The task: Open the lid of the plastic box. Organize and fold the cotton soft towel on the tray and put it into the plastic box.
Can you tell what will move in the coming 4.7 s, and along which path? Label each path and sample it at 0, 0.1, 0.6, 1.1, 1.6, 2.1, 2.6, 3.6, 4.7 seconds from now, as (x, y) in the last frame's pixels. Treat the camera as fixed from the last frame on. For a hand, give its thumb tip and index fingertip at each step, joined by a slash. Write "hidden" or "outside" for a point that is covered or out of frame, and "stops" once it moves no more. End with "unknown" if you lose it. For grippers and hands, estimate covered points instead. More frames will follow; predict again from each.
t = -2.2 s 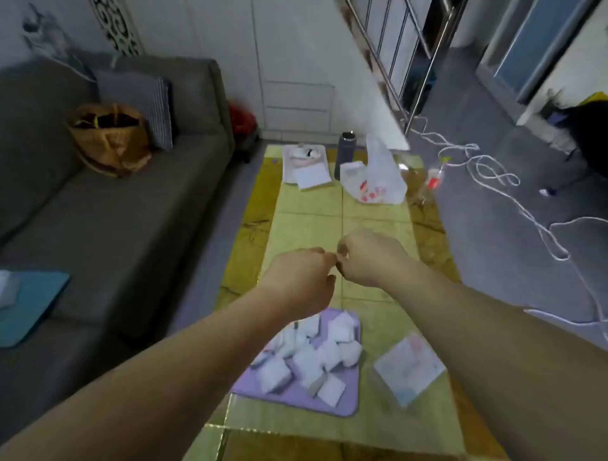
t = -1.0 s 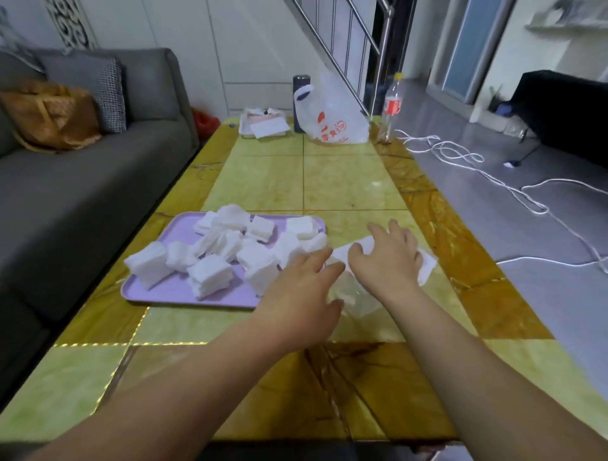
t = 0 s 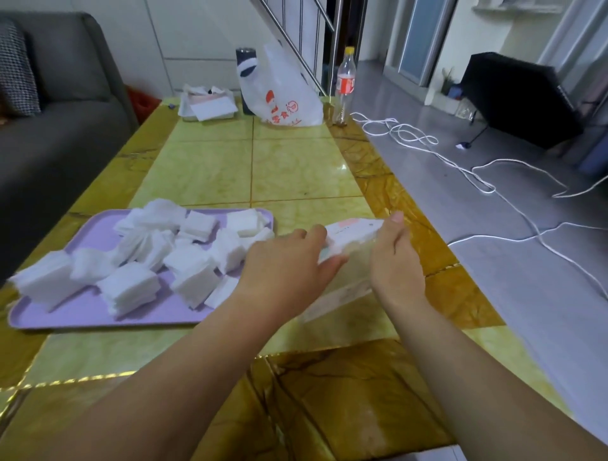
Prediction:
clear plastic box with hinged lid: (344, 271) (337, 268) (341, 256) (331, 256) stops
small stack of white cotton pads: (196, 284) (196, 284) (196, 284) (196, 284) (202, 293) (206, 280) (192, 254) (234, 259) (235, 272)
thin white cotton pad stack: (222, 292) (222, 292) (222, 292) (222, 292) (222, 292) (217, 316) (234, 265) (232, 266) (230, 281)
left hand: (342, 252)/(317, 239) (325, 228)/(304, 217) (244, 233)/(245, 212) (189, 324)/(198, 316) (194, 303)/(169, 303) (198, 293)/(188, 274) (165, 258)/(176, 247) (216, 270)/(207, 256) (213, 282)/(213, 278)
right hand: (395, 216)/(388, 217) (386, 217)/(378, 219) (285, 271)/(287, 238) (206, 294)/(224, 311) (228, 301)/(228, 285) (214, 312)/(222, 287) (230, 268)/(229, 258) (219, 283)/(213, 265) (230, 279)/(219, 252)

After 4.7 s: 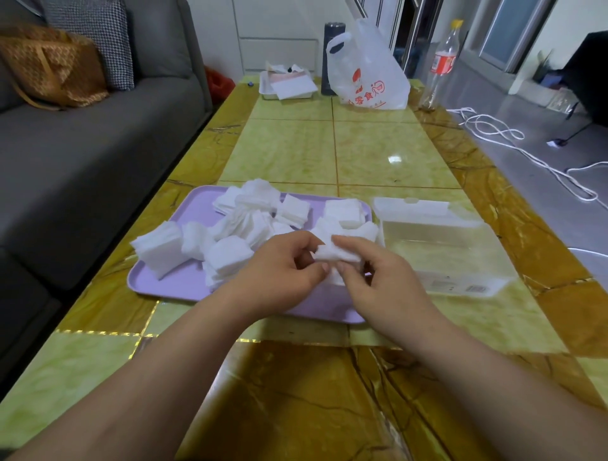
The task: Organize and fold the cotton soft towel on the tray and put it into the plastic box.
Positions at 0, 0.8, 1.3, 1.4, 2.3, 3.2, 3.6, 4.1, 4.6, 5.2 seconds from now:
small stack of white cotton pads: (335, 255) (348, 255) (349, 251) (350, 252) (333, 252) (330, 272) (352, 255) (448, 242) (438, 260) (407, 255)
white cotton pad stack: hidden (292, 248) (299, 225) (311, 233) (333, 249) (330, 271) (353, 252) (450, 240) (439, 258) (407, 253)
left hand: (322, 262)/(322, 258) (297, 251)/(293, 229) (299, 228)/(294, 222) (306, 235)/(308, 226) (328, 265)/(311, 240) (328, 287)/(319, 285) (345, 270)/(343, 261) (400, 270)/(401, 244) (417, 297)/(417, 275) (405, 273)/(395, 291)
right hand: (342, 261)/(332, 232) (351, 252)/(350, 238) (352, 249)/(358, 232) (353, 247)/(358, 232) (332, 273)/(341, 235) (343, 294)/(326, 235) (355, 263)/(362, 230) (442, 242)/(440, 251) (432, 257)/(450, 261) (404, 255)/(407, 260)

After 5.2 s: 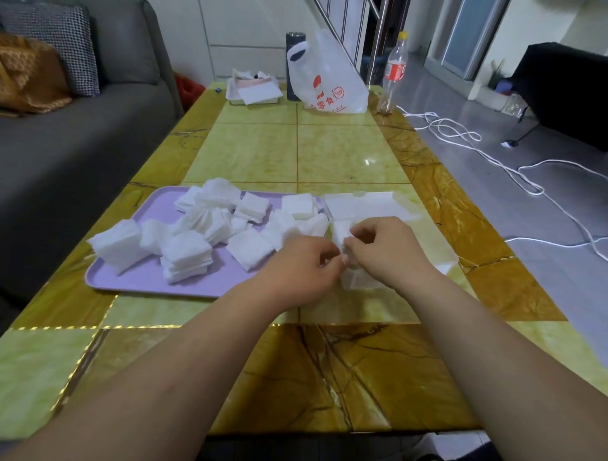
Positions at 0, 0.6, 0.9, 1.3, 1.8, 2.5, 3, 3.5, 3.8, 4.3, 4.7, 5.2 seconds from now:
small stack of white cotton pads: (344, 238) (334, 232) (329, 229) stops
folded white cotton pad bundle: (280, 229) (280, 229) (266, 236) (271, 242) (258, 242) (295, 243) (285, 249) (299, 236) (331, 217) (322, 224) (326, 226) (327, 222)
loose white cotton pads: (313, 225) (313, 225) (313, 225) (313, 225) (294, 249) (298, 253) (300, 252) (302, 250) (303, 249) (293, 277) (285, 274) (285, 256)
left hand: (346, 255)/(337, 271) (273, 252)/(272, 263) (257, 247)/(257, 228) (272, 252)/(269, 224) (252, 253)/(255, 217) (283, 245)/(280, 231) (279, 248)/(278, 255) (289, 236)/(278, 262) (293, 267)/(299, 238) (291, 276)/(288, 256) (281, 261)/(287, 251) (276, 238)/(278, 242)
right hand: (347, 240)/(351, 245) (312, 247)/(300, 204) (287, 258)/(280, 222) (297, 255)/(295, 218) (305, 275)/(291, 253) (309, 257)/(285, 237) (293, 239)/(282, 227) (301, 236)/(289, 238) (339, 217)/(343, 232) (326, 225)/(320, 231) (329, 225)/(322, 232) (331, 222)/(323, 226)

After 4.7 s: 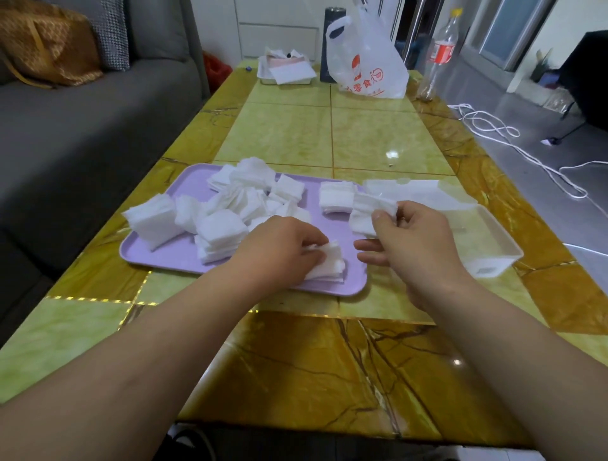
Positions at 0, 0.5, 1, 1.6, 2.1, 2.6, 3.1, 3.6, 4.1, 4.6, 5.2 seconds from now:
folded white cotton pad bundle: (371, 214) (374, 210) (367, 220) (343, 227) (334, 229) (331, 228) (336, 228) (331, 235) (332, 236) (328, 254) (325, 258)
loose white cotton pads: (325, 262) (328, 243) (318, 221) (332, 219) (328, 224) (326, 224) (317, 214) (329, 233) (332, 233) hidden hidden
left hand: (322, 249)/(327, 238) (319, 223)/(321, 228) (305, 211)/(318, 204) (318, 209)/(327, 197) (318, 212)/(326, 202) (318, 211)/(326, 201) (302, 204)/(308, 199) (324, 225)/(328, 212) (331, 233)/(318, 210) (325, 274)/(311, 266) (313, 251)/(316, 264)
right hand: (379, 213)/(371, 220) (382, 210)/(371, 213) (371, 222)/(364, 220) (351, 244)/(344, 238) (347, 234)/(333, 233) (345, 240)/(330, 230) (349, 252)/(338, 233) (337, 251)/(330, 229) (337, 248)/(333, 236) (334, 277)/(325, 233) (326, 270)/(323, 228)

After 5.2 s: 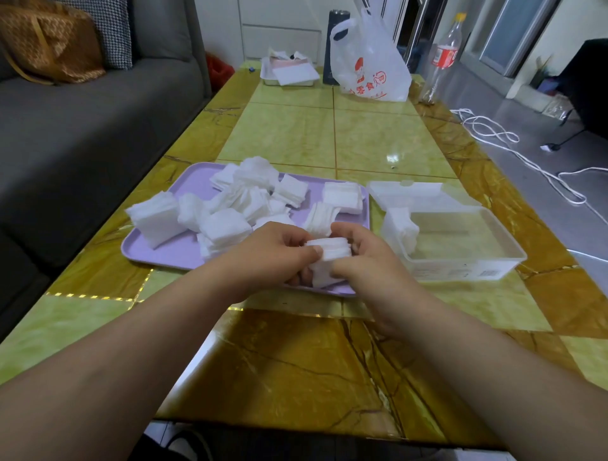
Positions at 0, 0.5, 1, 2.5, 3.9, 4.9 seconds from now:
folded white cotton pad bundle: (329, 258) (330, 242) (329, 247) (329, 254) (340, 233) (351, 231)
left hand: (317, 251)/(320, 264) (311, 236)/(302, 241) (319, 230)/(322, 239) (321, 269)/(314, 263) (327, 238)/(313, 223) (341, 246)/(335, 233)
right hand: (330, 270)/(327, 227) (342, 254)/(336, 211) (330, 249)/(331, 239) (335, 263)/(323, 240) (343, 228)/(351, 220) (359, 225)/(361, 214)

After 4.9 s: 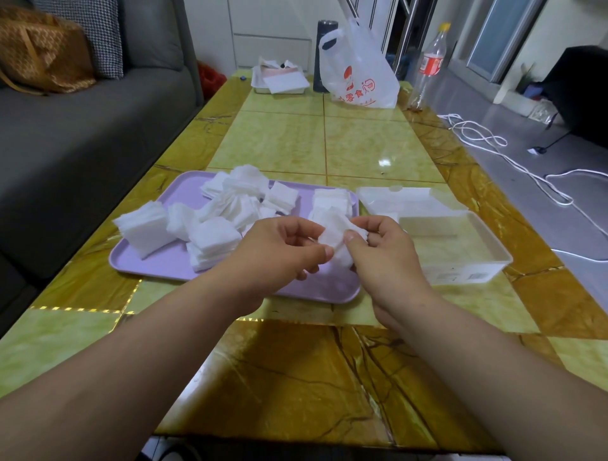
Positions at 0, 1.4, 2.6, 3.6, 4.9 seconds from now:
folded white cotton pad bundle: (340, 238) (329, 238) (323, 234) (417, 227) (412, 229)
left hand: (330, 253)/(324, 240) (305, 249)/(320, 240) (322, 248)/(324, 237) (398, 242)/(395, 216) (309, 232)/(314, 205)
right hand: (348, 231)/(349, 220) (334, 238)/(331, 222) (324, 247)/(326, 239) (413, 228)/(425, 230) (347, 235)/(339, 196)

